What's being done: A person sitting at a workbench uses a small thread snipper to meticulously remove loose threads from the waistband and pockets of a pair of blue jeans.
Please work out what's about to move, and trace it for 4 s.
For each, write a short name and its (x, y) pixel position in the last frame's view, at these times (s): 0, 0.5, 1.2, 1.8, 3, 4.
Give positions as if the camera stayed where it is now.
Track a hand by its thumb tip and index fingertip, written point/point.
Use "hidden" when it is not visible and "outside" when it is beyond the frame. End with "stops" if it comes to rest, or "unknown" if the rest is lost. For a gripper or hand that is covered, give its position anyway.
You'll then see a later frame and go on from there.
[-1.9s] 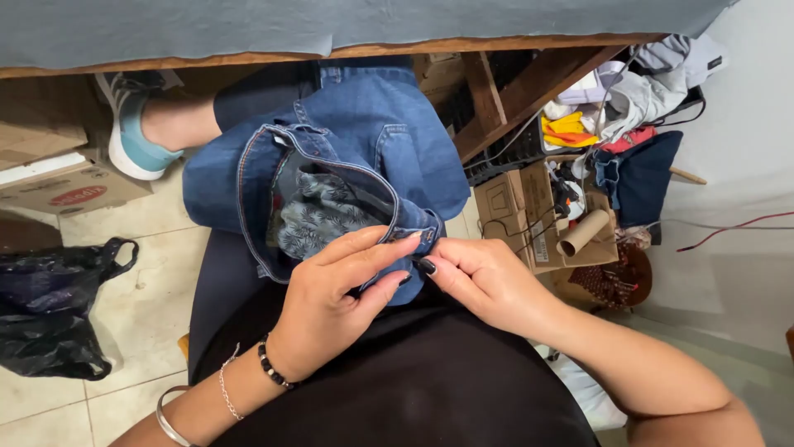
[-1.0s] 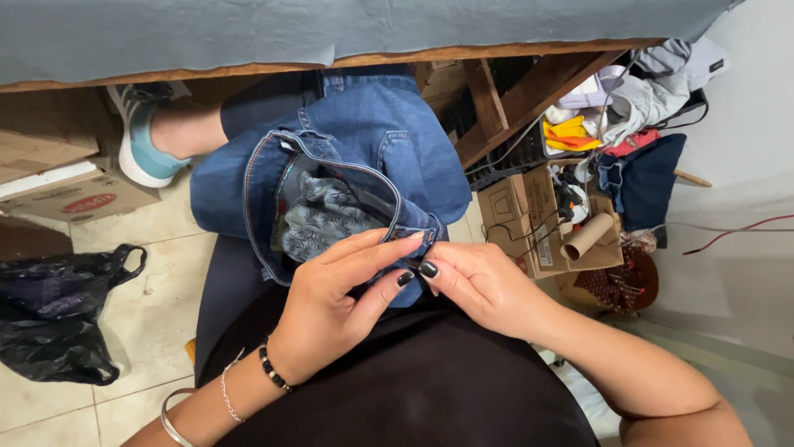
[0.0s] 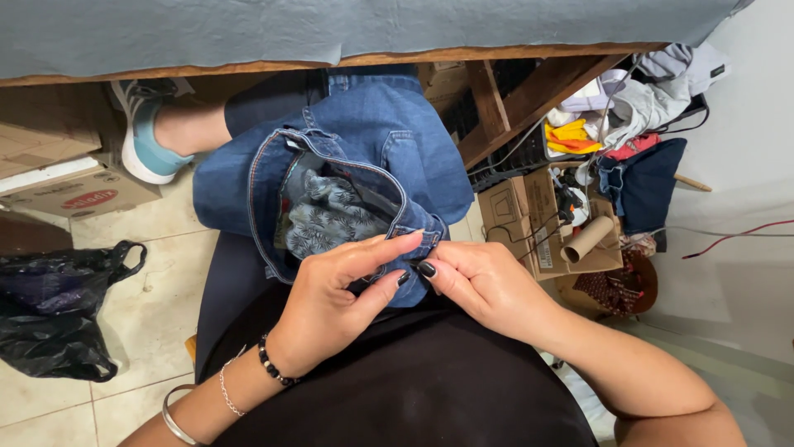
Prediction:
blue-handled thread snipper: hidden hidden hidden (424, 281) (423, 286) (441, 291)
left hand: (403, 277)/(417, 238) (406, 283)/(421, 240) (405, 285)/(421, 237) (407, 289)/(420, 253) (400, 296)/(424, 257) (398, 300)/(426, 251)
right hand: (428, 267)/(447, 289) (428, 269)/(456, 291) (427, 271)/(443, 298) (431, 280)/(445, 297) (429, 285)/(435, 300) (448, 296)/(452, 301)

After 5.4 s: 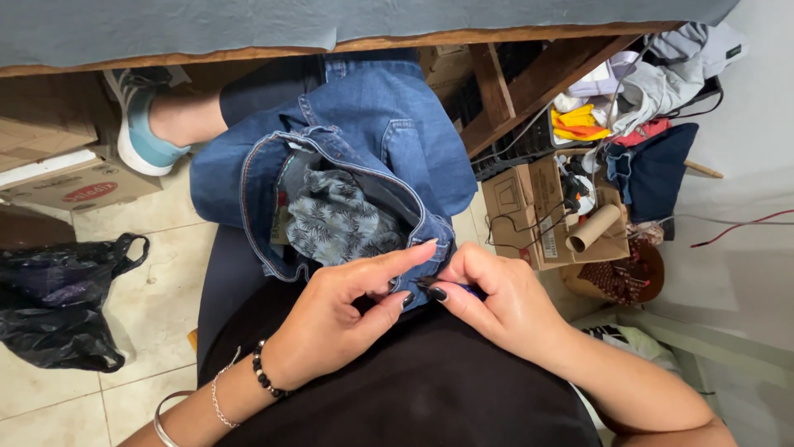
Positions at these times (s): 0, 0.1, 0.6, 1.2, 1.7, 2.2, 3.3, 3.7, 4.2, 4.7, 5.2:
blue-handled thread snipper: (452, 287) (452, 287) (451, 287) (451, 287) (451, 286) (450, 290) (451, 288) (461, 238) (442, 221) (428, 215) (421, 210)
left hand: (405, 297)/(427, 250) (403, 298)/(427, 249) (402, 298)/(428, 252) (403, 298)/(428, 251) (402, 299)/(434, 250) (409, 303)/(436, 253) (412, 302)/(440, 253) (363, 272)/(412, 213) (409, 270)/(393, 232) (400, 275)/(395, 246) (396, 273)/(396, 246)
right hand: (440, 291)/(458, 290) (441, 290)/(458, 290) (439, 290)/(456, 287) (440, 289)/(458, 289) (442, 286)/(461, 292) (437, 293)/(454, 294) (432, 286)/(454, 294) (426, 266)/(432, 208) (412, 224)/(414, 222) (405, 219)/(411, 225) (395, 218)/(408, 225)

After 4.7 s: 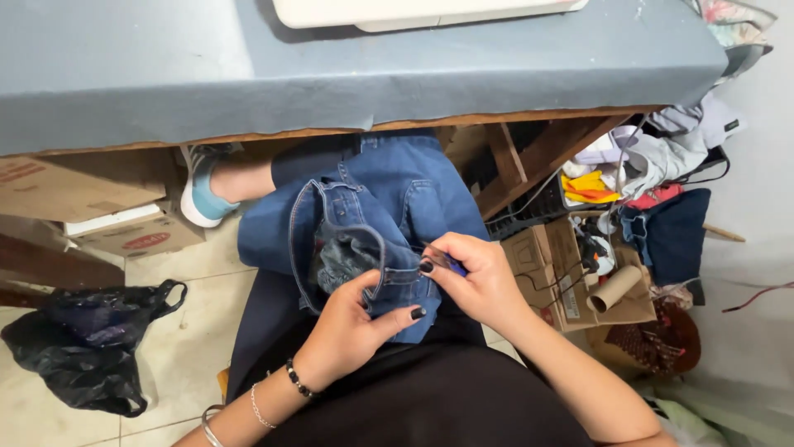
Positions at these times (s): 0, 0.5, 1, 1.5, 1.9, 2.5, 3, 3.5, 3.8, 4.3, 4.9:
blue-handled thread snipper: (444, 260) (438, 256) (445, 262) (446, 309) (443, 310) (440, 310) (440, 310) (469, 312) (451, 268) (442, 264) (455, 256)
left hand: (419, 312)/(416, 287) (416, 310)/(417, 287) (424, 307)/(416, 281) (423, 310)/(416, 288) (425, 310)/(418, 287) (427, 311)/(421, 287) (426, 314)/(428, 285) (424, 309)/(383, 287) (414, 301)/(405, 302) (421, 298)/(408, 307) (428, 312)/(377, 330)
right hand: (425, 263)/(430, 268) (416, 262)/(427, 269) (429, 272)/(436, 248) (455, 307)/(450, 325) (454, 308)/(448, 325) (449, 305)/(457, 331) (450, 311)/(456, 332) (449, 332)/(460, 325) (419, 290)/(417, 271) (418, 270)/(418, 276) (436, 272)/(431, 275)

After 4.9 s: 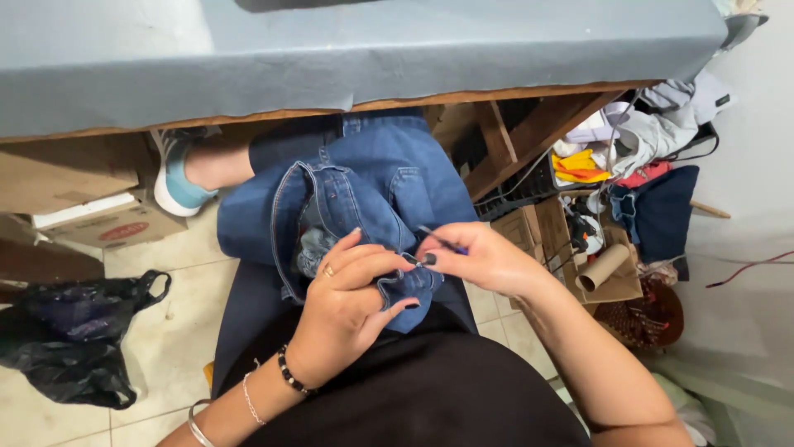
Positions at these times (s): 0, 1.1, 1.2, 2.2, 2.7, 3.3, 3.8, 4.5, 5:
blue jeans: (360, 215) (361, 213) (364, 211) (368, 212) (367, 213) (367, 212) (368, 211) (344, 223) (331, 231)
blue-handled thread snipper: (444, 241) (430, 297) (430, 298) (440, 304) (429, 303) (428, 299) (465, 269) (413, 249) (428, 282)
left hand: (417, 302)/(363, 323) (412, 298)/(393, 306) (413, 296)/(395, 304) (420, 300)/(386, 315) (415, 304)/(371, 327) (417, 306)/(379, 325) (398, 295)/(385, 296) (379, 292)/(367, 282) (388, 314)/(382, 293)
right hand: (425, 258)/(419, 261) (441, 296)/(444, 321) (444, 295)/(448, 315) (431, 304)/(450, 317) (436, 302)/(447, 320) (431, 298)/(441, 321) (432, 297)/(432, 249) (384, 285)/(387, 250) (404, 286)/(408, 289)

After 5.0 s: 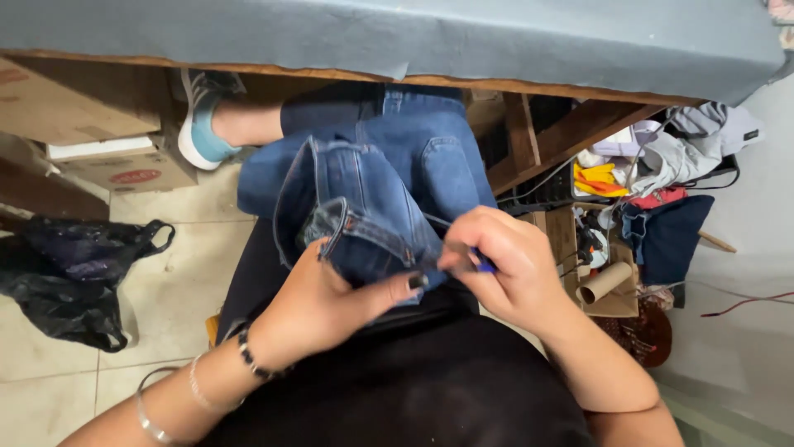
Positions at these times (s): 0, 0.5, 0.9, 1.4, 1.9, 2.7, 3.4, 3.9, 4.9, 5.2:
blue jeans: (378, 189) (376, 192) (384, 187) (396, 183) (389, 190) (384, 192) (357, 198) (355, 200) (362, 198) (363, 196)
blue-handled thread snipper: (466, 255) (418, 229) (426, 232) (456, 290) (443, 294) (445, 288) (454, 299) (446, 296) (441, 298) (453, 295)
left hand: (428, 278)/(419, 258) (390, 280)/(389, 251) (397, 292)/(393, 262) (402, 264)/(398, 215) (403, 280)/(368, 311) (417, 293)/(379, 318) (408, 301)/(389, 315) (406, 301)/(382, 320) (408, 307)/(394, 317) (407, 304)/(386, 315)
right hand: (441, 255)/(444, 258) (389, 235)/(397, 243) (388, 242)/(403, 234) (460, 296)/(449, 297) (450, 301)/(440, 302) (451, 293)/(451, 306) (452, 304)/(454, 313) (447, 299)/(449, 310) (444, 298)/(455, 322) (457, 296)/(462, 314)

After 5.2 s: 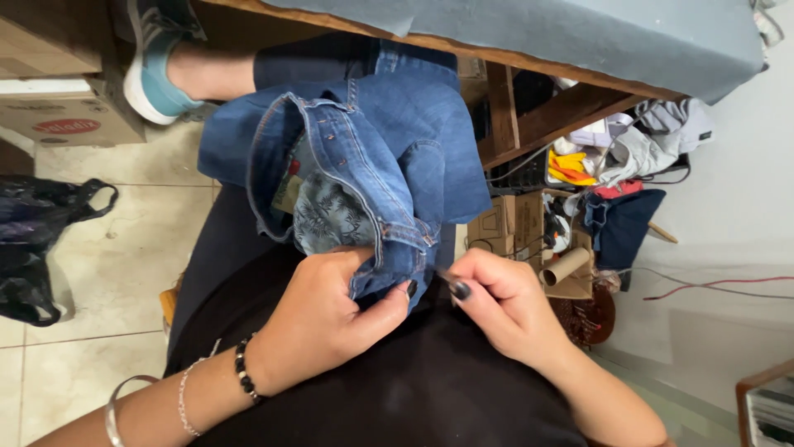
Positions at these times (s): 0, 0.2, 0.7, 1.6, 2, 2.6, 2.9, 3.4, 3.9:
blue jeans: (361, 171) (367, 177) (378, 179) (391, 175) (385, 176) (388, 172) (389, 172) (381, 173) (380, 172)
blue-handled thread snipper: (450, 281) (475, 254) (442, 249) (476, 234) (471, 226) (457, 233) (460, 240) (459, 225) (456, 294)
left hand: (405, 289)/(381, 299) (415, 283)/(414, 257) (410, 283)/(409, 276) (404, 265)/(406, 254) (407, 271)/(401, 268) (413, 281)/(415, 252) (424, 287)/(416, 245) (420, 283)/(423, 254) (419, 285)/(420, 275)
right hand: (456, 282)/(457, 300) (440, 271)/(434, 218) (419, 251)/(421, 250) (444, 226)/(444, 233) (436, 233)/(440, 224) (432, 243)/(424, 237) (431, 245)/(430, 235) (420, 240)/(419, 217) (473, 304)/(449, 296)

